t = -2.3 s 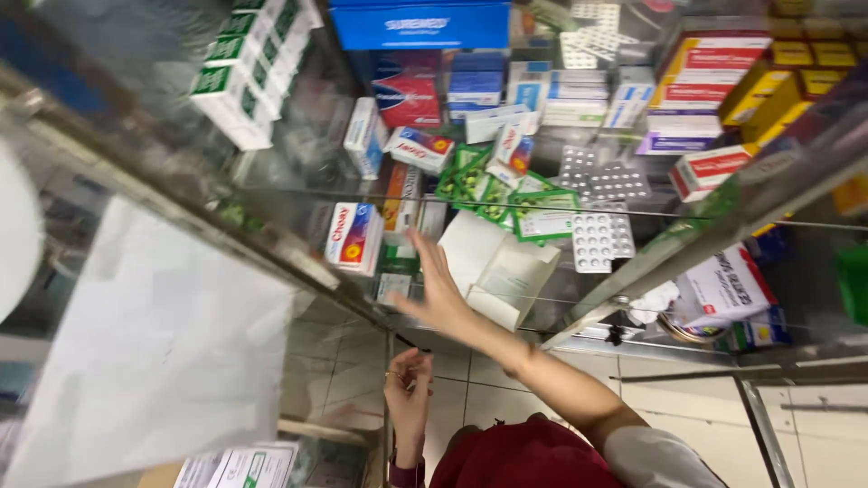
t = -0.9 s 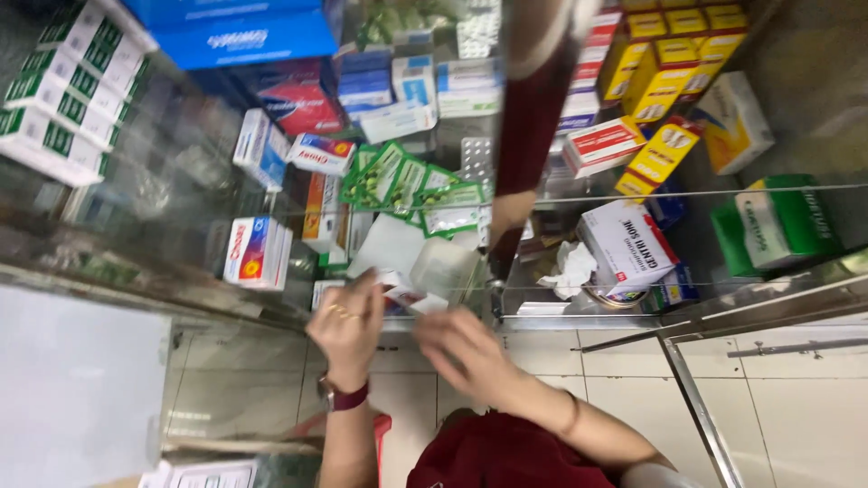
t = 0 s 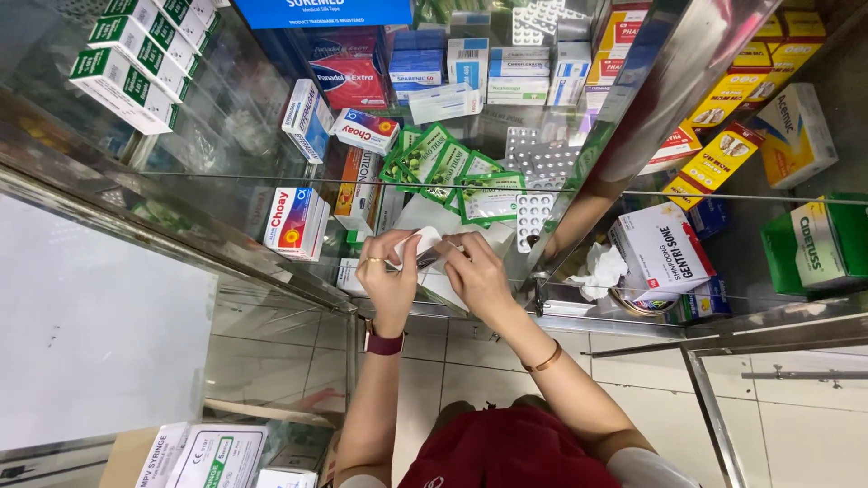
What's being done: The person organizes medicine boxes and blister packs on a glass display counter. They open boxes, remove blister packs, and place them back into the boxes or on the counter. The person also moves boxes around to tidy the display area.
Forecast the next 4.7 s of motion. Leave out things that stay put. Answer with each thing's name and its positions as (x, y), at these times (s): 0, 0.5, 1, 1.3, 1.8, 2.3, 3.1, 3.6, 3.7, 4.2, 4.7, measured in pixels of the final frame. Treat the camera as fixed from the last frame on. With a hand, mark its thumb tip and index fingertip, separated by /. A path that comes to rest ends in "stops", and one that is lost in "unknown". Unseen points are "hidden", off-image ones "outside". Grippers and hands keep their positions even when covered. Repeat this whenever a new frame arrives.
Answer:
white, red and blue Choay medicine box: (418, 248) (414, 260) (402, 245) (400, 249) (399, 263) (429, 285) (495, 323) (501, 331) stops
silver pill blister pack: (534, 221) (534, 221) (534, 221) (534, 221) (534, 221) (534, 221) (572, 289) (615, 366) (560, 383) (505, 362) (498, 350)
left hand: (417, 236)/(406, 235) (415, 256)/(409, 251) (404, 244)/(387, 236) (385, 263)/(378, 259) (423, 275)/(388, 252) (424, 298)/(406, 279) (492, 342)/(472, 317) (498, 351)/(477, 329) (494, 353)/(482, 331) (490, 353)/(479, 333) (499, 358)/(479, 332)
right hand: (449, 260)/(441, 244) (435, 263)/(422, 242) (437, 252)/(413, 230) (437, 249)/(412, 222) (425, 255)/(411, 238) (447, 313)/(452, 258) (541, 229)/(543, 205) (675, 380)/(655, 374) (595, 402)/(592, 383) (531, 385)/(514, 359) (524, 366)/(506, 350)

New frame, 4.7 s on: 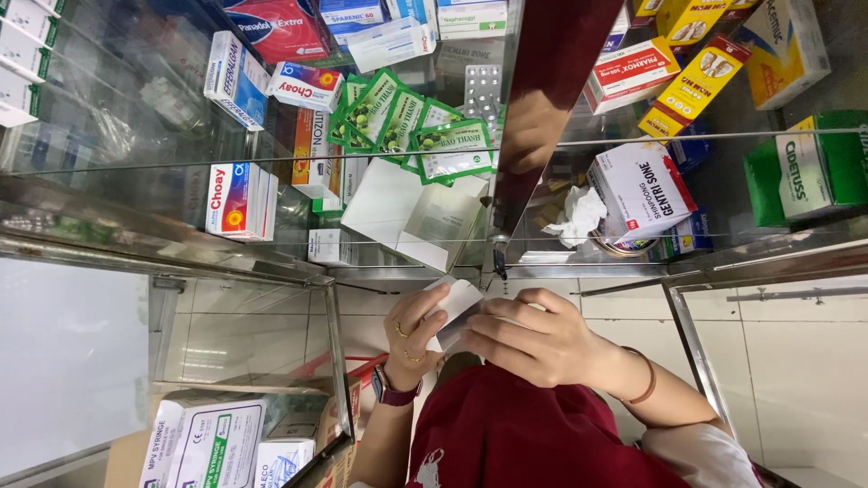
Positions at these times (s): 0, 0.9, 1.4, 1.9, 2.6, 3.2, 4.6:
white, red and blue Choay medicine box: (456, 312) (447, 307) (458, 305) (452, 311) (445, 322) (465, 337) (475, 335)
silver pill blister pack: hidden (569, 233) (491, 336) (457, 329) hidden hidden hidden
left hand: (471, 331)/(442, 311) (458, 314)/(428, 305) (466, 329)/(445, 306) (467, 326)/(440, 310) (468, 355)/(403, 318) (460, 335)/(461, 311) (452, 330)/(447, 304)
right hand: (488, 344)/(467, 331) (586, 266)/(572, 246) (529, 370)/(515, 349) (477, 347)/(460, 325) (476, 344)/(486, 317) (486, 336)/(478, 316) (495, 321)/(495, 286)

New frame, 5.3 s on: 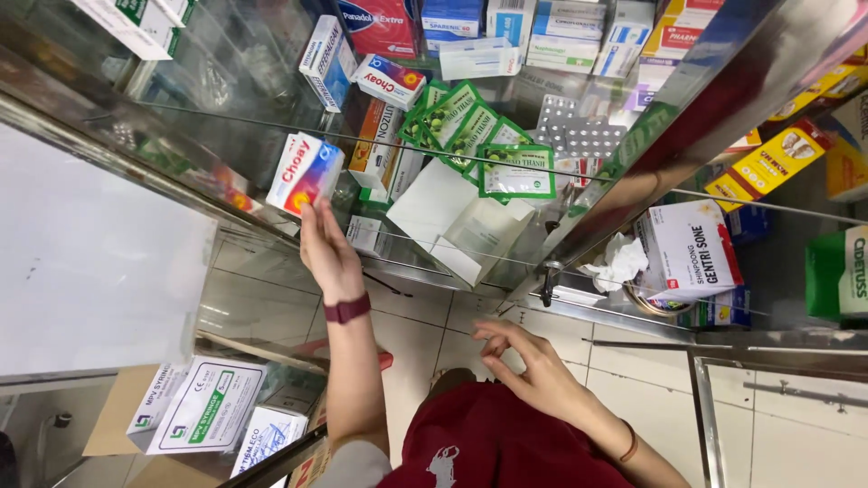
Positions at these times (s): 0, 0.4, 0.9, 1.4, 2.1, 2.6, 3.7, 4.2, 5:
white, red and blue Choay medicine box: (389, 81) (389, 81) (389, 81) (385, 70) (425, 213) (519, 337) (645, 362) (651, 370) (650, 371)
left hand: (302, 208)/(310, 202) (326, 201)/(333, 206) (383, 163)/(365, 150) (423, 88)/(437, 62) (444, 243)/(379, 246) (523, 354)/(491, 309) (616, 375)/(624, 339) (620, 388)/(638, 346) (629, 395)/(611, 311)
right hand: (490, 360)/(479, 321) (499, 355)/(491, 330) (521, 356)/(512, 336) (551, 359)/(548, 337) (511, 345)/(509, 314) (523, 360)/(535, 332) (642, 395)/(649, 328) (642, 413)/(652, 334) (639, 410)/(648, 359)

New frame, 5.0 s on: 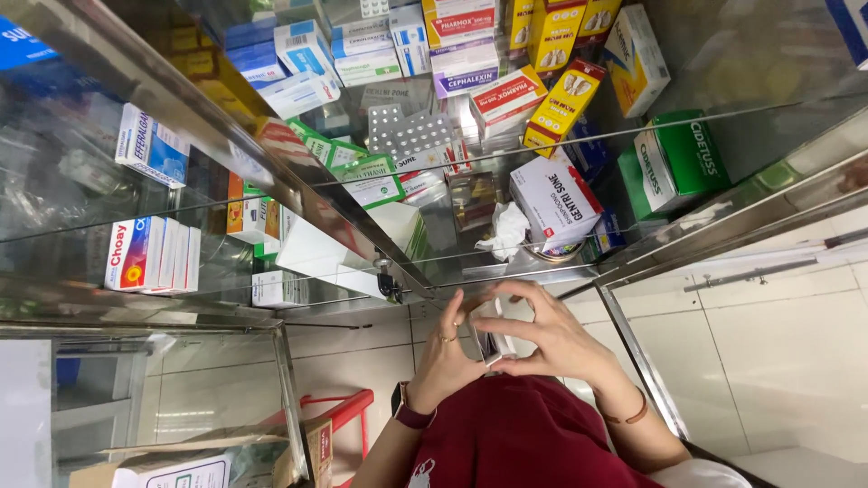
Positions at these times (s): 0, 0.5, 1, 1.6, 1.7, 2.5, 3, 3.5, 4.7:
white, red and blue Choay medicine box: (491, 332) (499, 333) (486, 337) (461, 338) (458, 339) (366, 353) (365, 352) (362, 348) (367, 345)
silver pill blister pack: (419, 134) (419, 134) (419, 134) (419, 134) (419, 134) (450, 260) (375, 354) (368, 364) (365, 347)
left hand: (508, 357)/(456, 290) (495, 350)/(484, 308) (503, 375)/(473, 304) (481, 365)/(442, 308) (478, 365)/(440, 312) (398, 353)/(325, 344) (397, 352)/(331, 355) (391, 352)/(325, 360) (395, 344)/(342, 346)
right hand: (495, 370)/(480, 323) (503, 367)/(495, 301) (499, 366)/(481, 309) (455, 256)/(441, 196) (439, 188)/(437, 142) (465, 270)/(465, 265) (429, 372)/(401, 353) (426, 372)/(395, 353) (404, 353)/(380, 326)

